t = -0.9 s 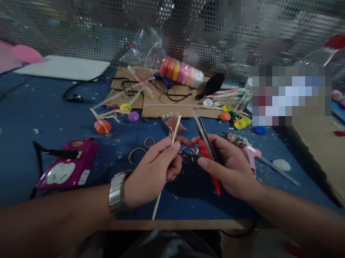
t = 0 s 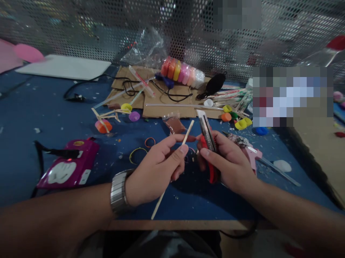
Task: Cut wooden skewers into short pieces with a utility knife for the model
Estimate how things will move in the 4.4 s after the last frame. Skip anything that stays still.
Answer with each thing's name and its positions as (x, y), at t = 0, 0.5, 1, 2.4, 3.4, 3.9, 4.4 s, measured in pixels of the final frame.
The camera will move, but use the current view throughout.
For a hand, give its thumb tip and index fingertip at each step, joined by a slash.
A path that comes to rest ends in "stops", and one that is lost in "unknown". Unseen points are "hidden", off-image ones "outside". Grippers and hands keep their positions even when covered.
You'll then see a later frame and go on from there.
wooden skewer: (173, 169) (179, 179) (173, 158) (177, 143) (193, 132) (173, 124) (172, 121)
red utility knife: (209, 145) (226, 143) (229, 140) (206, 146) (208, 159) (205, 163) (198, 165)
left hand: (192, 144)/(193, 147) (194, 159)/(201, 179) (200, 151)/(194, 161) (196, 148)/(188, 133) (187, 142)/(190, 142) (195, 142)/(192, 143) (194, 142)/(190, 147)
right hand: (198, 148)/(198, 144) (213, 132)/(216, 139) (218, 127)/(222, 140) (211, 139)/(190, 140) (203, 146)/(198, 160) (195, 157)/(193, 158) (185, 176)/(197, 169)

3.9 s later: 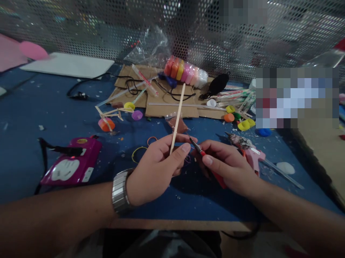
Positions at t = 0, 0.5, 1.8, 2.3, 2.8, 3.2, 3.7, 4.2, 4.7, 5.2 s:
wooden skewer: (177, 123) (175, 120) (172, 116) (170, 108) (172, 109) (173, 110) (172, 107) (174, 109) (171, 105) (171, 100)
red utility knife: (208, 163) (201, 165) (204, 163) (198, 154) (196, 156) (194, 153) (199, 161) (197, 153) (198, 164) (206, 166)
left hand: (199, 142)/(195, 143) (197, 142)/(193, 147) (198, 151)/(189, 154) (188, 151)/(186, 153) (187, 152)/(184, 154) (185, 154)/(182, 156) (189, 150)/(188, 153) (190, 152)/(187, 155) (187, 152)/(185, 154) (188, 148)/(189, 151)
right hand: (199, 156)/(196, 158) (188, 176)/(200, 169) (205, 158)/(196, 154) (193, 168)/(187, 152) (188, 169)/(184, 156) (186, 172)/(187, 160) (190, 167)/(185, 160) (190, 165)/(187, 158) (188, 169)/(184, 161) (204, 162)/(189, 163)

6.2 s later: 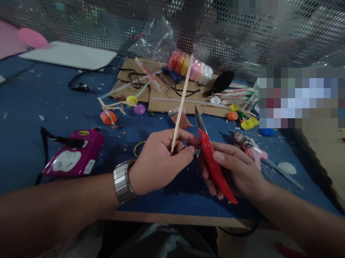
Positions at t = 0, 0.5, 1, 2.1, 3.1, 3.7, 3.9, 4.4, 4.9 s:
wooden skewer: (182, 104) (179, 101) (181, 107) (183, 99) (199, 88) (195, 89) (196, 90) (195, 87) (183, 88)
red utility knife: (210, 158) (203, 159) (207, 164) (209, 157) (206, 156) (208, 157) (206, 158) (201, 163) (208, 154)
left hand: (195, 149)/(197, 147) (195, 149)/(191, 153) (192, 149)/(190, 151) (198, 150)/(194, 150) (195, 149)/(198, 151) (197, 151)/(198, 150) (197, 150)/(197, 152) (192, 147)/(190, 156) (196, 146)/(194, 143)
right hand: (209, 153)/(198, 158) (197, 160)/(187, 154) (203, 164)/(191, 165) (210, 153)/(197, 171) (201, 157)/(186, 148) (209, 155)/(191, 171) (204, 157)/(190, 174) (199, 167)/(186, 177) (208, 151)/(190, 156)

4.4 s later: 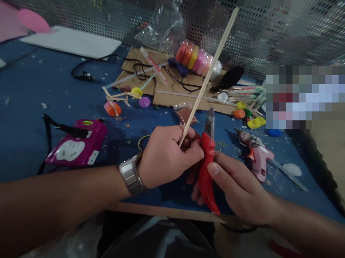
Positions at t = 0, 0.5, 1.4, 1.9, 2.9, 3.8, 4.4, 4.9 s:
wooden skewer: (207, 79) (194, 79) (207, 76) (202, 81) (191, 90) (195, 104) (190, 110) (190, 112)
red utility knife: (208, 159) (216, 150) (209, 150) (210, 154) (222, 147) (220, 130) (219, 125) (222, 121)
left hand: (198, 142)/(196, 152) (203, 142)/(201, 139) (199, 144)/(198, 147) (201, 145)/(198, 146) (198, 137)/(200, 137) (196, 143)/(193, 154) (202, 144)/(204, 146) (200, 145)/(200, 149)
right hand: (206, 163)/(191, 172) (217, 147)/(197, 151) (199, 163)/(190, 151) (209, 155)/(195, 159) (225, 142)/(203, 137) (219, 132)/(214, 128) (219, 131)/(211, 127) (223, 128)/(216, 126)

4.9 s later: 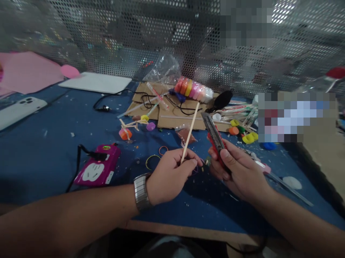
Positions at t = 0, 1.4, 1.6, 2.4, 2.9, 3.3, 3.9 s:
wooden skewer: (189, 135) (186, 132) (186, 132) (185, 131) (187, 131) (185, 140) (202, 141)
red utility knife: (216, 142) (225, 136) (226, 135) (223, 136) (223, 138) (225, 139) (229, 137)
left hand: (199, 162)/(200, 166) (207, 167)/(201, 166) (208, 165)/(202, 166) (213, 171)/(198, 172) (210, 172)/(199, 170) (193, 146)/(200, 152) (205, 160)/(215, 159)
right hand: (216, 148)/(212, 146) (226, 141)/(223, 147) (228, 140)/(223, 145) (225, 141)/(220, 141) (223, 143)/(219, 141) (219, 148)/(221, 142) (233, 137)/(222, 135)

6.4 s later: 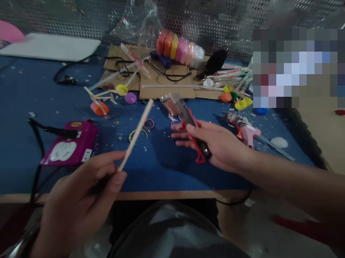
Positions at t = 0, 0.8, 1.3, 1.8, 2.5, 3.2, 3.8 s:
wooden skewer: (133, 142) (148, 164) (153, 170) stops
red utility knife: (192, 129) (213, 171) (200, 176) (200, 175) (197, 174) (194, 169) (191, 170)
left hand: (122, 171)/(123, 153) (140, 167)/(147, 165) (152, 174)/(154, 168) (178, 182)/(183, 160) (184, 181)/(185, 155) (185, 183)/(185, 153) (186, 182)/(185, 153)
right hand: (182, 125)/(177, 125) (214, 179)/(201, 157) (207, 197)/(193, 168) (205, 196)/(194, 166) (202, 196)/(190, 163) (202, 182)/(186, 154) (202, 187)/(186, 156)

